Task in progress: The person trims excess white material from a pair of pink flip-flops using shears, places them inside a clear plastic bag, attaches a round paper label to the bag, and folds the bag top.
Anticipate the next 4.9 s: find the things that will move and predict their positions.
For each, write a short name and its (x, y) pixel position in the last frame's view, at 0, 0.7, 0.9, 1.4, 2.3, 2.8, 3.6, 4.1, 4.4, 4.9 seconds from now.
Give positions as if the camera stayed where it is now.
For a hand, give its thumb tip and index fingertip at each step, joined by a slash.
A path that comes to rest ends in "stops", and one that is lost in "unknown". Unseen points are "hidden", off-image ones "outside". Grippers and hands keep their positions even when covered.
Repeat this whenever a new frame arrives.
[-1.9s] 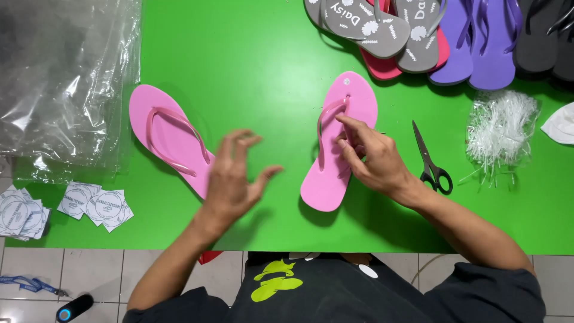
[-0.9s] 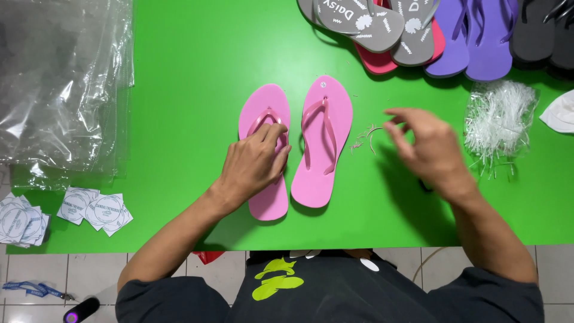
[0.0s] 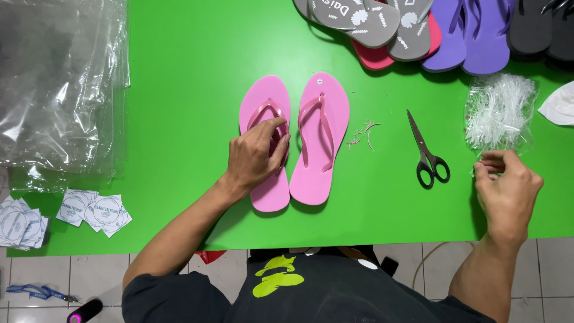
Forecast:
thin white plastic tag fastener: (475, 170) (478, 168) (523, 181) (374, 161) (327, 126) (351, 132) (317, 156) (311, 156) (304, 144) (300, 142)
left hand: (287, 136)/(284, 124) (288, 137)/(284, 126) (284, 134)/(282, 124) (283, 137)/(281, 132) (291, 140)/(286, 141) (294, 139)/(287, 141) (292, 141)/(293, 135) (288, 141)/(287, 139) (285, 138)/(285, 135) (294, 143)/(295, 140)
right hand: (477, 166)/(486, 155) (482, 168)/(498, 169) (526, 181)/(531, 191) (385, 149)/(403, 152) (334, 118)/(341, 93) (352, 131)/(362, 133) (330, 161)/(334, 164) (331, 161)/(329, 164) (325, 144)/(322, 143) (307, 140)/(308, 133)

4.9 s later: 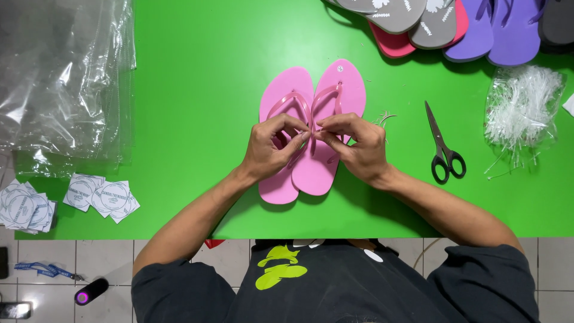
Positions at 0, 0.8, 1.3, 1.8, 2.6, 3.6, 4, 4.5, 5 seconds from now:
black-handled scissors: (441, 147) (441, 147) (441, 147) (441, 147) (442, 148) (423, 133) (385, 121) (382, 134) (384, 133)
thin white plastic tag fastener: (312, 133) (313, 133) (312, 133) (308, 130) (304, 124) (349, 126) (335, 118) (329, 126) (330, 133)
left hand: (306, 133)/(307, 130) (308, 133)/(311, 132) (309, 133)/(311, 133) (303, 127)/(305, 127) (301, 126)/(301, 126) (346, 126)/(345, 131) (330, 121)/(334, 120) (325, 125)/(325, 130) (323, 135)/(325, 138)
right hand: (320, 131)/(322, 124) (317, 132)/(316, 131) (316, 132)/(316, 130) (311, 154)/(314, 142) (443, 173)/(453, 154) (417, 148)/(425, 126) (381, 132)/(390, 115) (381, 140)/(389, 124) (392, 127)/(387, 125)

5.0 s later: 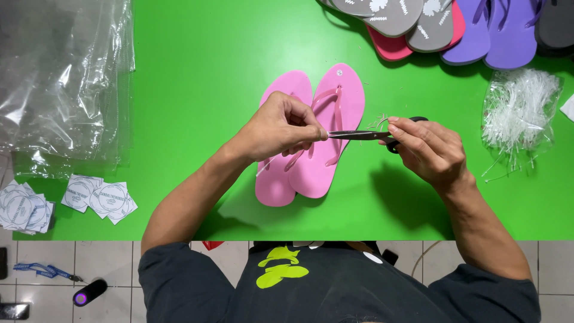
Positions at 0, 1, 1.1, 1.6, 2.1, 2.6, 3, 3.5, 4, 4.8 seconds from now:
thin white plastic tag fastener: (326, 135) (328, 138) (328, 138) (328, 137) (327, 138) (328, 137) (332, 128) (334, 123) stops
left hand: (319, 137)/(322, 140) (319, 139)/(321, 143) (318, 139)/(321, 143) (318, 140)/(321, 145) (316, 142)/(320, 146) (318, 143)/(324, 145) (321, 134)/(329, 132) (326, 130)/(331, 125) (331, 128)/(335, 121) (331, 126)/(335, 120)
right hand: (389, 129)/(384, 127) (398, 129)/(386, 131) (399, 129)/(385, 131) (399, 127)/(387, 131) (400, 127)/(388, 130) (400, 125)/(386, 128) (390, 133)/(394, 124) (382, 146)/(387, 134) (382, 148)/(386, 138) (387, 144)/(387, 134)

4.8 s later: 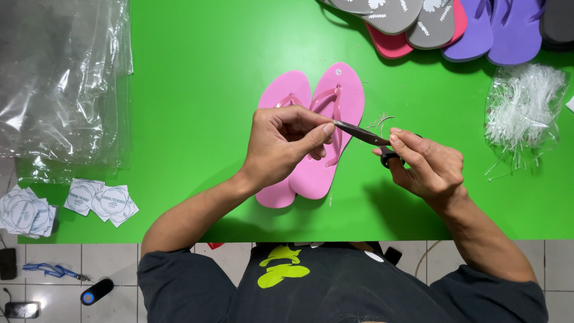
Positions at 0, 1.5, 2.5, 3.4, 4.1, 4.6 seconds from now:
black-handled scissors: (380, 142) (387, 140) (396, 134) (385, 152) stops
left hand: (330, 128)/(333, 122) (329, 136)/(331, 136) (323, 129)/(324, 128) (329, 133)/(329, 129) (328, 132)/(328, 127) (330, 135)/(331, 131)
right hand: (387, 144)/(387, 135) (399, 136)/(398, 136) (402, 131)/(407, 130) (390, 163)/(393, 150) (384, 152)/(394, 146) (396, 149)/(396, 145)

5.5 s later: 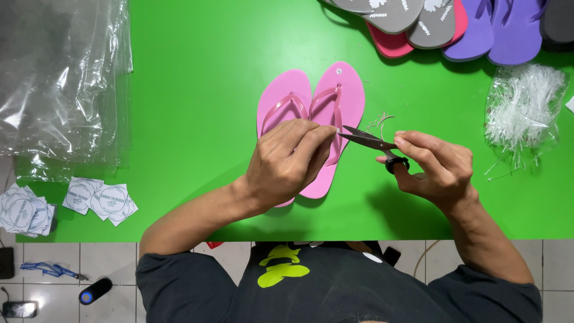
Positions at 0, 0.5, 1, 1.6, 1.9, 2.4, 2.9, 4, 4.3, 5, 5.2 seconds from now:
black-handled scissors: (387, 146) (388, 146) (389, 148) (398, 168) (394, 182) stops
thin white plastic tag fastener: (337, 131) (339, 132) (340, 134) (322, 106) (317, 96) (277, 107) (276, 122) (315, 115) (314, 118) (315, 122) (315, 123)
left hand: (331, 136)/(332, 129) (332, 138)/(330, 131) (337, 139)/(334, 134) (318, 109)/(317, 105) (317, 99)/(311, 105) (275, 112)/(275, 112) (275, 123)/(272, 125) (310, 117)/(310, 115) (310, 119)/(310, 118) (311, 126)/(314, 126) (310, 128)/(314, 126)
right hand: (389, 150)/(398, 142) (393, 144)/(399, 143) (392, 146)/(399, 146) (410, 184)/(404, 161) (409, 196)/(398, 174) (407, 194)/(394, 171) (380, 168)/(378, 152) (323, 119)/(319, 111) (318, 121)/(317, 117) (321, 122)/(322, 121) (322, 123)/(324, 123)

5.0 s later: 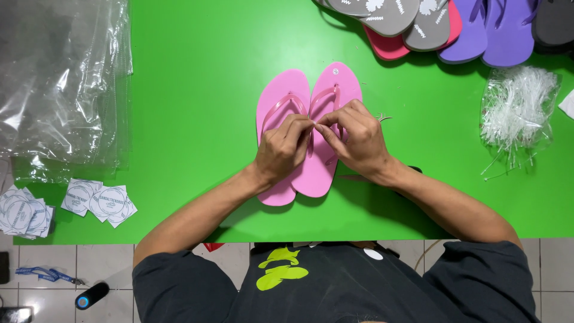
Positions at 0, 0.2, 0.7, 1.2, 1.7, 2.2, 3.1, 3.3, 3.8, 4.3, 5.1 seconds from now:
pink flip-flop (left foot): (281, 137) (281, 137) (281, 137) (281, 137) (281, 137) (281, 137) (281, 137) (281, 137) (281, 137) (281, 140) (278, 150)
thin white plastic tag fastener: (314, 123) (314, 124) (314, 122) (314, 125) (315, 122) (315, 123) (312, 124) (311, 126) (313, 130) (311, 144) (311, 144)
left hand: (310, 127)/(313, 127) (309, 129)/(313, 128) (309, 121)/(311, 120) (313, 128)/(311, 127) (310, 121)/(312, 120) (310, 124)/(313, 123) (311, 126)/(314, 124) (309, 127)/(311, 128) (311, 130)/(311, 132) (291, 120)/(297, 105) (305, 137)/(320, 117)
right hand: (320, 123)/(321, 123) (321, 124)/(323, 124) (319, 122)/(321, 121) (320, 125)/(320, 125) (321, 121)/(319, 121) (320, 121)/(322, 121) (317, 124)/(319, 123) (319, 126)/(319, 125) (318, 128)/(318, 129) (328, 118)/(341, 84) (374, 101)/(368, 87)

